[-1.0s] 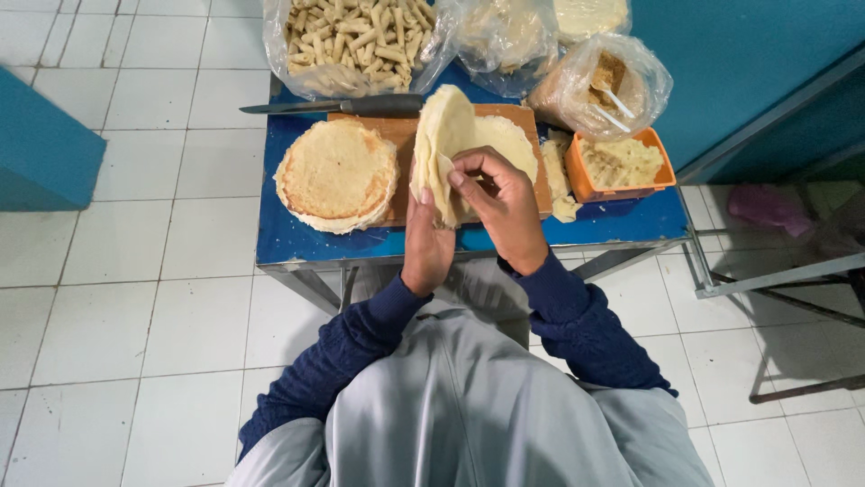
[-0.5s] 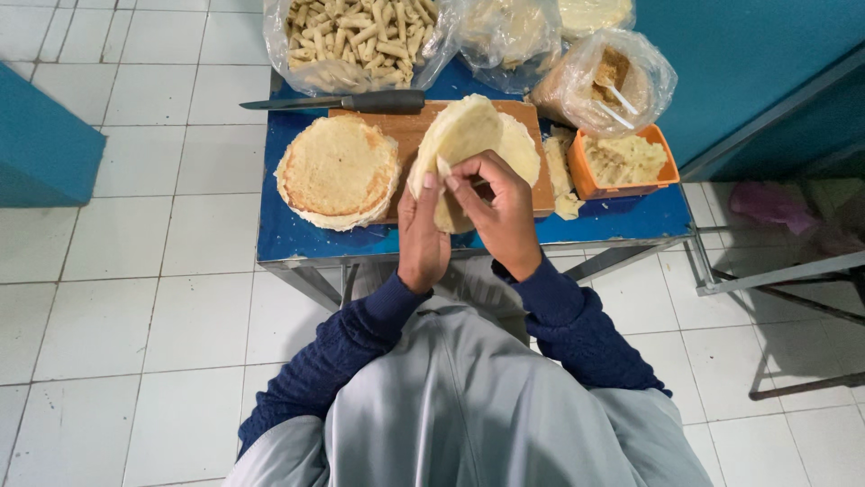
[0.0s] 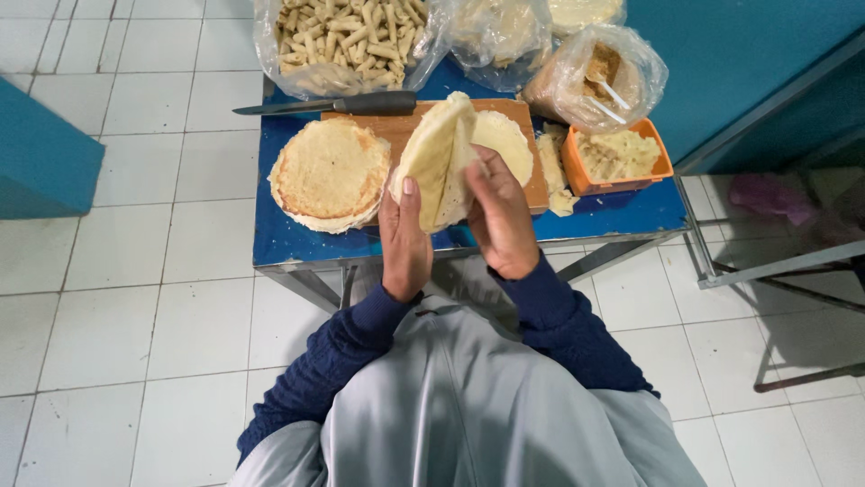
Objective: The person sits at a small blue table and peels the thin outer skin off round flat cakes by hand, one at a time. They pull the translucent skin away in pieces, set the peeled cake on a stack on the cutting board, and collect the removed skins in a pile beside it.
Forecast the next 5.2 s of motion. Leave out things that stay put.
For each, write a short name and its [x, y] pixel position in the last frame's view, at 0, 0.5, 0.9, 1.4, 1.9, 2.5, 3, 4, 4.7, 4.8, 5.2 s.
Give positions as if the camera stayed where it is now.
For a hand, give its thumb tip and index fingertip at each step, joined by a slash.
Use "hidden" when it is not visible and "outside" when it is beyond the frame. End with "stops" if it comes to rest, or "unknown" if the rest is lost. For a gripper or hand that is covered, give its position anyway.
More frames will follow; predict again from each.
stack of pale yellow round wrappers: [430, 160] [424, 178] [406, 183] [330, 163] [332, 159] [392, 139] [421, 143] [437, 153] [440, 158] [440, 157] [449, 167]
thin translucent round skin: [457, 162] [467, 184] [491, 209] [523, 104] [470, 166] [458, 176] [473, 156] stops
thin translucent round skin: hidden hidden hidden hidden hidden hidden [426, 136] [444, 149] [447, 152] [447, 151] [457, 159]
left hand: [406, 182]/[421, 156] [382, 181]/[406, 157] [349, 181]/[388, 155] [254, 183]/[287, 139] [260, 192]/[296, 145] [338, 164]/[381, 126] [384, 169]/[421, 140] [418, 185]/[436, 156] [419, 185]/[441, 159] [419, 185]/[442, 158] [446, 210]/[447, 171]
right hand: [482, 165]/[463, 146] [493, 181]/[482, 165] [545, 213]/[533, 207] [523, 140]/[510, 119] [476, 202]/[459, 180] [474, 134]/[465, 109] [433, 181]/[433, 175] [438, 217]/[444, 205] [441, 213]/[447, 203] [439, 214]/[445, 205] [453, 212]/[451, 207]

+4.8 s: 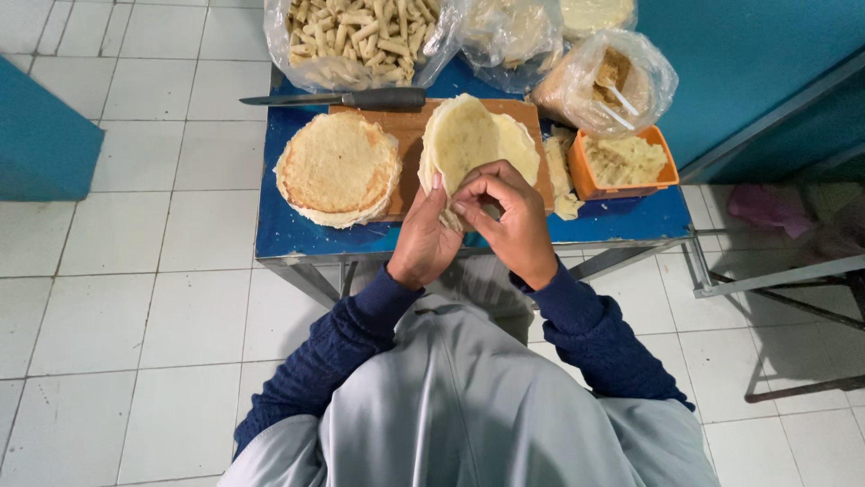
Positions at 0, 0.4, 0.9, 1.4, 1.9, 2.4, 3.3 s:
stack of pale yellow round wrappers: [458, 150] [467, 161] [462, 178] [463, 194] [453, 200] [430, 200] [340, 155]
thin translucent round skin: [465, 145] [475, 153] [478, 162] [484, 171] [486, 199] [493, 199] [479, 145]
left hand: [435, 177]/[458, 152] [461, 203]/[464, 164] [456, 197]/[464, 169] [436, 192]/[458, 174] [429, 194]/[446, 176] [377, 178]/[408, 168] [277, 171]/[306, 132]
right hand: [456, 206]/[462, 198] [469, 205]/[467, 199] [494, 178]/[491, 171] [490, 171]/[499, 168] [512, 183]/[498, 175] [534, 203]/[516, 193] [499, 171]/[484, 151]

